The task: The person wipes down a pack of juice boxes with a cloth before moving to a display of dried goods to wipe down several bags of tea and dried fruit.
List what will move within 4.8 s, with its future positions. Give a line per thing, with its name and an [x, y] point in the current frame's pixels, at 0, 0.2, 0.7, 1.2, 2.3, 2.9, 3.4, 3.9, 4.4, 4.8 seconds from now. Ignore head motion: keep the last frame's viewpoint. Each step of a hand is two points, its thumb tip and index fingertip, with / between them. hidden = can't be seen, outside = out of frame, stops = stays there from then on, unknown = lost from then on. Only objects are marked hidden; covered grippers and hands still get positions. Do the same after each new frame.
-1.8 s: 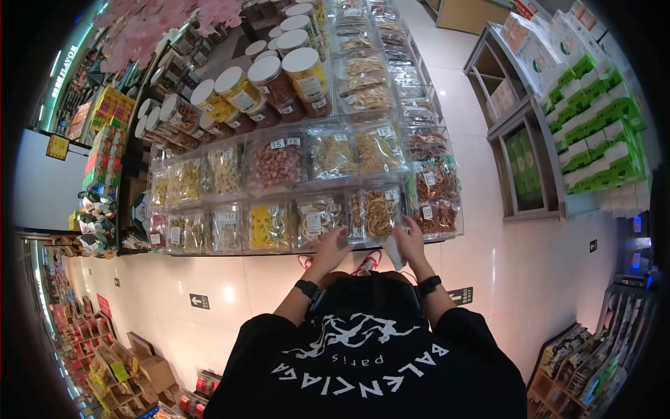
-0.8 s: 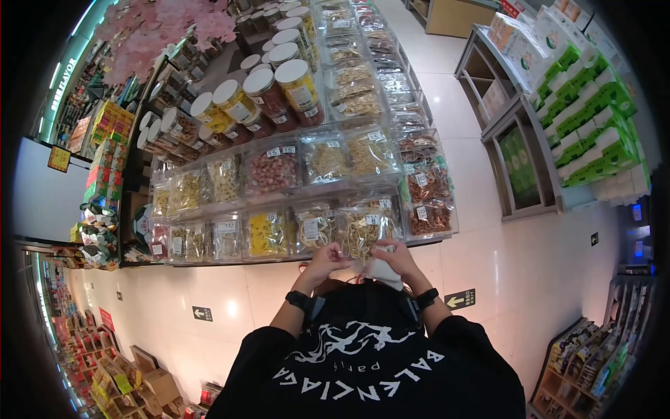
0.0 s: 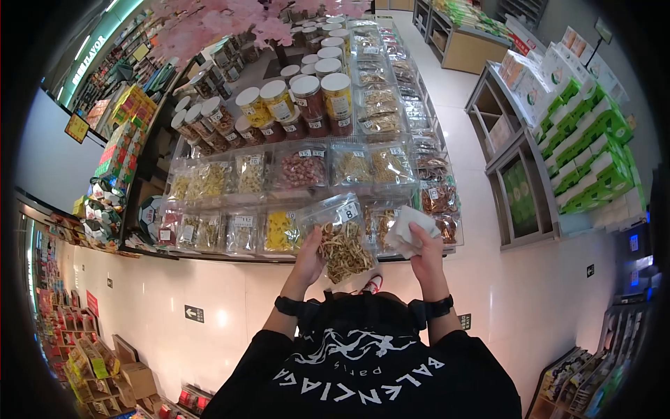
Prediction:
white cloth: [408, 229] [388, 226] [337, 313] [351, 350] [490, 367] [463, 395] [435, 413] [462, 398] outside [433, 409]
clear bag of tan dried strips: [341, 240] [341, 254] [326, 296] [337, 309] [467, 368] [447, 377] [428, 378] [436, 405] [425, 393] [430, 399]
left hand: [317, 229]/[331, 223] [312, 238]/[336, 230] [303, 292]/[320, 271] [307, 312]/[330, 289] [447, 371]/[455, 342] [415, 390]/[435, 356] [395, 393]/[413, 362] [416, 401]/[418, 374] [416, 411]/[426, 368] outside/[434, 375]
right hand: [413, 223]/[414, 215] [382, 240]/[387, 219] [344, 331]/[333, 314] [370, 370]/[341, 364] [482, 383]/[485, 374] [461, 406]/[459, 401] [441, 417]/[436, 418] [452, 405]/[448, 387] outside [429, 418]/[431, 412]

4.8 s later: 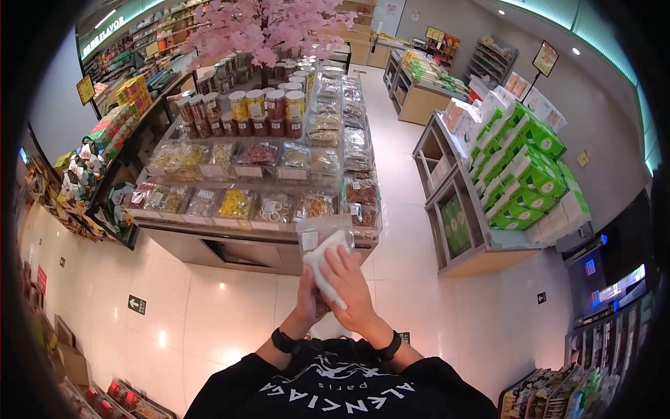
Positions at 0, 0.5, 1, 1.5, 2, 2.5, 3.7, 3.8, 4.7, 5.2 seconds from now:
white cloth: [328, 266] [320, 246] [302, 259] [334, 236] [356, 215] [385, 208] [375, 191] [374, 185] [392, 183] [425, 203]
clear bag of tan dried strips: [322, 249] [315, 285] [296, 258] [309, 242] [316, 220] [313, 223] [317, 206] stops
clear bag of dried hawthorn slices: [363, 215] [363, 215] [363, 215] [363, 215] [363, 215] [363, 215] [363, 215] [363, 215] [364, 206] [396, 207]
left hand: [300, 265]/[328, 241] [301, 264]/[322, 247] [278, 239]/[281, 226] [308, 236]/[297, 226] [319, 216]/[309, 209] [315, 220]/[310, 218] [332, 193]/[328, 189] [340, 195]/[337, 193] [375, 202]/[368, 208] [392, 208]/[394, 197]
right hand: [329, 290]/[325, 264] [316, 267]/[318, 239] [300, 272]/[299, 253] [323, 237]/[324, 231] [354, 208]/[353, 209] [385, 200]/[385, 203] [375, 189]/[377, 190] [373, 186]/[375, 183] [392, 184]/[391, 181] [426, 199]/[417, 200]

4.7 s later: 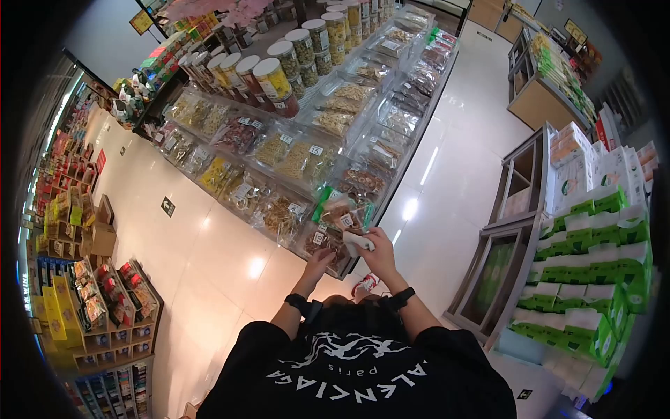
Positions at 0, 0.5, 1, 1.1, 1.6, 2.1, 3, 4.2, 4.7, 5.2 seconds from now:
white cloth: [357, 243] [330, 329] [291, 368] [286, 379] [378, 366] [413, 377] [435, 342] [457, 388] [463, 374] [456, 361]
clear bag of dried hawthorn slices: [327, 243] [300, 300] [300, 366] [277, 360] [363, 367] [370, 382] [392, 372] [421, 381] [438, 381] [436, 373]
left hand: [333, 250]/[331, 247] [278, 306]/[301, 289] [272, 373]/[297, 343] [262, 380]/[290, 347] [333, 383]/[364, 342] [345, 410]/[372, 366] [359, 398]/[381, 355] [415, 418]/[418, 367] [450, 406]/[423, 368] [436, 394]/[424, 359]
right hand: [355, 246]/[361, 239] [328, 327]/[325, 315] [312, 376]/[289, 370] [308, 388]/[280, 388] [387, 378]/[370, 376] [428, 381]/[413, 389] [438, 349]/[428, 344] [453, 401]/[451, 401] [460, 382]/[462, 378] [455, 372]/[451, 369]

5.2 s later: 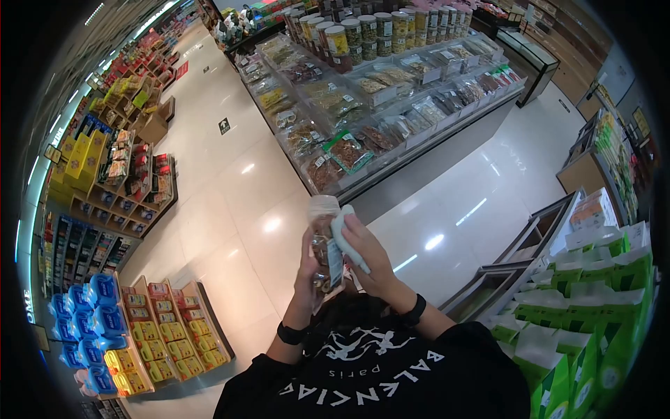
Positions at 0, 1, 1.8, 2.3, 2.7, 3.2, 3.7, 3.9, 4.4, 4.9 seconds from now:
white cloth: [348, 237] [369, 141] [372, 139] [383, 128] [393, 126] [402, 123] [376, 73] [372, 71] [359, 72] [365, 62]
clear bag of dried hawthorn slices: [326, 247] [346, 149] [317, 163] [321, 153] stops
green-trimmed bag of dried hawthorn slices: [348, 151] [348, 151] [348, 151] [348, 151] [346, 151] [347, 150] [363, 102] [354, 104] [342, 88] [353, 100]
left hand: [309, 255]/[325, 227] [328, 147]/[316, 137] [318, 166]/[307, 167] [342, 159]/[334, 160] [351, 155]/[333, 159] [349, 148]/[348, 156] [359, 106]/[361, 108] [348, 98]/[350, 98] [334, 84]/[352, 81] [346, 86]/[354, 91]
right hand: [344, 260]/[336, 235] [358, 144]/[358, 144] [369, 137]/[373, 137] [381, 127]/[383, 127] [391, 126]/[392, 124] [399, 117]/[399, 120] [379, 75]/[376, 69] [373, 75]/[370, 69] [372, 85]/[357, 70] [372, 74]/[361, 59]

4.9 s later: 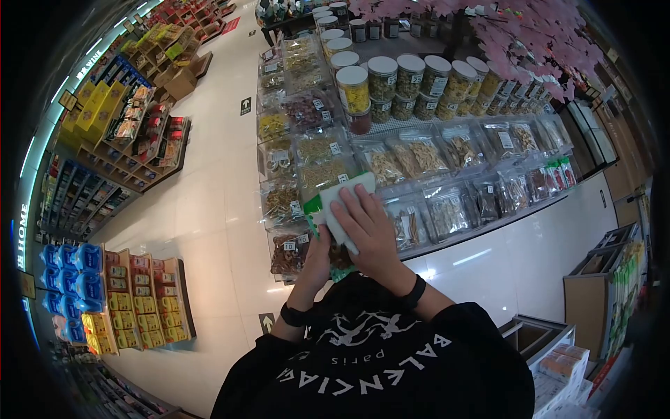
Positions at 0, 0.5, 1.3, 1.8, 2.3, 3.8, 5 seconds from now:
white cloth: [345, 207] [344, 224] [326, 236] [319, 223] [342, 219] hidden [455, 263]
green-trimmed bag of dried hawthorn slices: [328, 225] [285, 205] [283, 190] [311, 196] [317, 237] [365, 242] [334, 242]
left hand: [313, 222]/[333, 213] [258, 213]/[288, 191] [292, 224]/[312, 193] [284, 231]/[319, 211] [290, 244]/[325, 227] [345, 246]/[318, 225] [315, 254]/[309, 249]
right hand: [348, 232]/[338, 206] [357, 245]/[339, 228] [331, 257]/[320, 230] [331, 251]/[315, 222] [341, 251]/[331, 220] [351, 256]/[355, 230] [454, 263]/[458, 257]

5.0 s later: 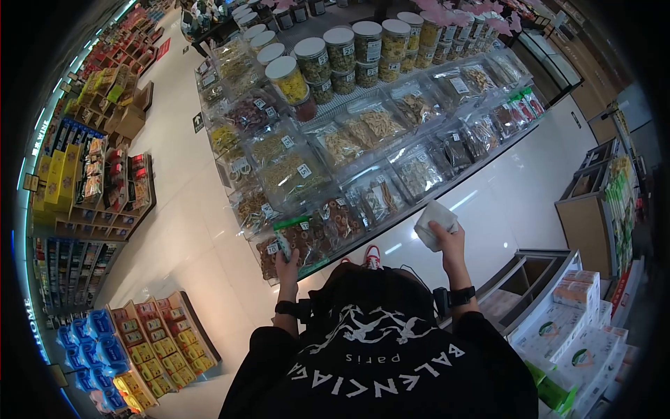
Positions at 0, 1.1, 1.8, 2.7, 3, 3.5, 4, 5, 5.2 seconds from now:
white cloth: [434, 223] [448, 269] [365, 229] [435, 221] [432, 229] [353, 238] [352, 244] [377, 225] [410, 226]
green-trimmed bag of dried hawthorn slices: [304, 240] [291, 251] stops
clear bag of dried hawthorn slices: [339, 221] [338, 222] [365, 168] [367, 194] [390, 208] [332, 178] [350, 178] [357, 213] [387, 202]
left hand: [297, 250]/[291, 247] [335, 226]/[333, 231] [341, 211]/[346, 211] [330, 215]/[336, 213] [355, 231]/[349, 213] [305, 201]/[350, 182] [305, 201]/[366, 197] [325, 211]/[345, 174] [360, 223]/[360, 179]
right hand: [434, 224]/[436, 216] [445, 272]/[452, 260] [369, 258]/[363, 229] [421, 238]/[430, 211] [423, 225]/[407, 208] [347, 268]/[347, 243] [352, 272]/[342, 249] [350, 252]/[373, 203] [380, 233]/[393, 202]

